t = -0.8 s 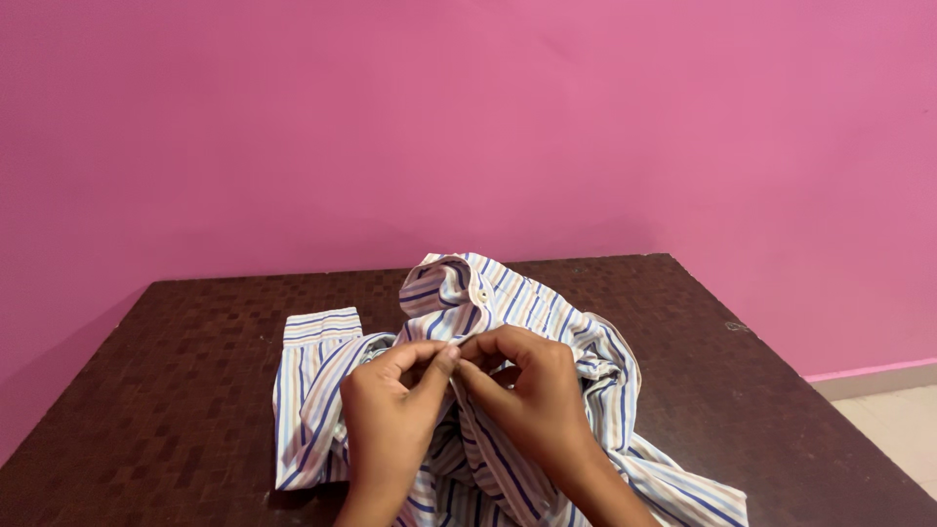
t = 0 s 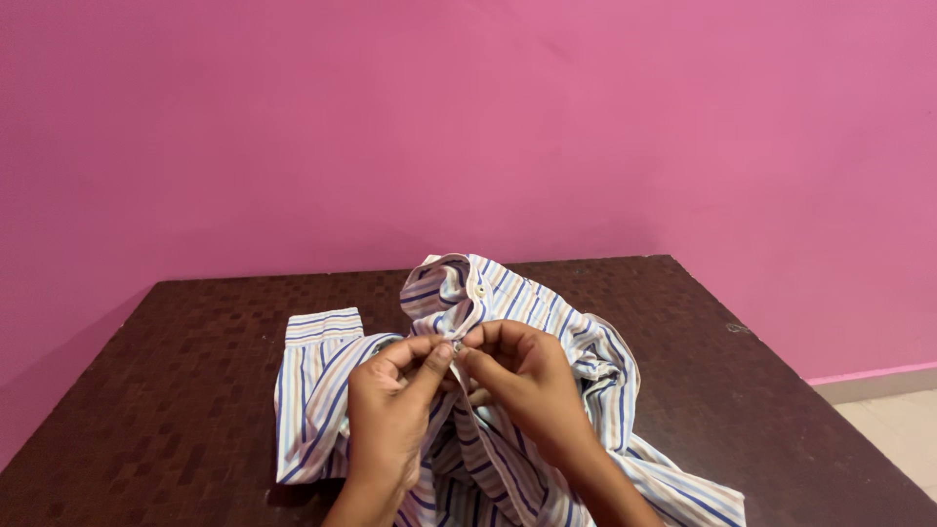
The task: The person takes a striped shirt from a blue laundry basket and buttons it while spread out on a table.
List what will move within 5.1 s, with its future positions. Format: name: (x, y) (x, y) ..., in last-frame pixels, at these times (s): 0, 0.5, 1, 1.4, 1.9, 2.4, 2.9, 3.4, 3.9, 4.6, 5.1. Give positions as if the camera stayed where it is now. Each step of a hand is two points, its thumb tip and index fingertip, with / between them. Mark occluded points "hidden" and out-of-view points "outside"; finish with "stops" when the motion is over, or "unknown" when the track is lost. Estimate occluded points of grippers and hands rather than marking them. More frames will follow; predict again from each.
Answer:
striped shirt: (483, 405) (481, 403) (480, 404) (485, 397) (453, 403) (436, 428) (427, 420) (402, 397) (378, 353) (365, 370) (365, 338)
left hand: (447, 348)/(452, 339) (431, 357)/(438, 347) (420, 344)/(420, 322) (444, 321)/(448, 330) (336, 474)/(353, 451) (409, 386)/(421, 357) (422, 274)/(409, 306) (354, 280)/(380, 277) (244, 289)/(244, 219) (270, 194)/(279, 220) (138, 170)/(159, 188)
right hand: (464, 351)/(459, 350) (458, 358)/(458, 352) (443, 367)/(443, 374) (443, 383)/(440, 388) (497, 328)/(513, 270) (454, 398)/(442, 386) (462, 308)/(445, 290) (423, 318)/(410, 271) (446, 193)/(434, 164) (402, 304)/(405, 293) (509, 236)/(511, 215)

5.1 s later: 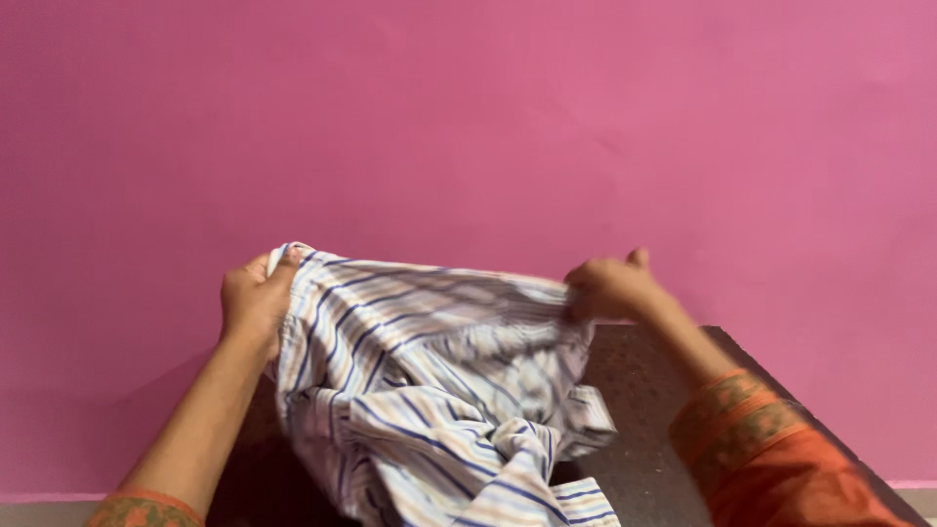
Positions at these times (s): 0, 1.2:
striped shirt: (439, 395) (462, 445)
left hand: (299, 249)/(308, 263) (374, 282)/(389, 288)
right hand: (566, 317)/(568, 301) (512, 315)/(509, 300)

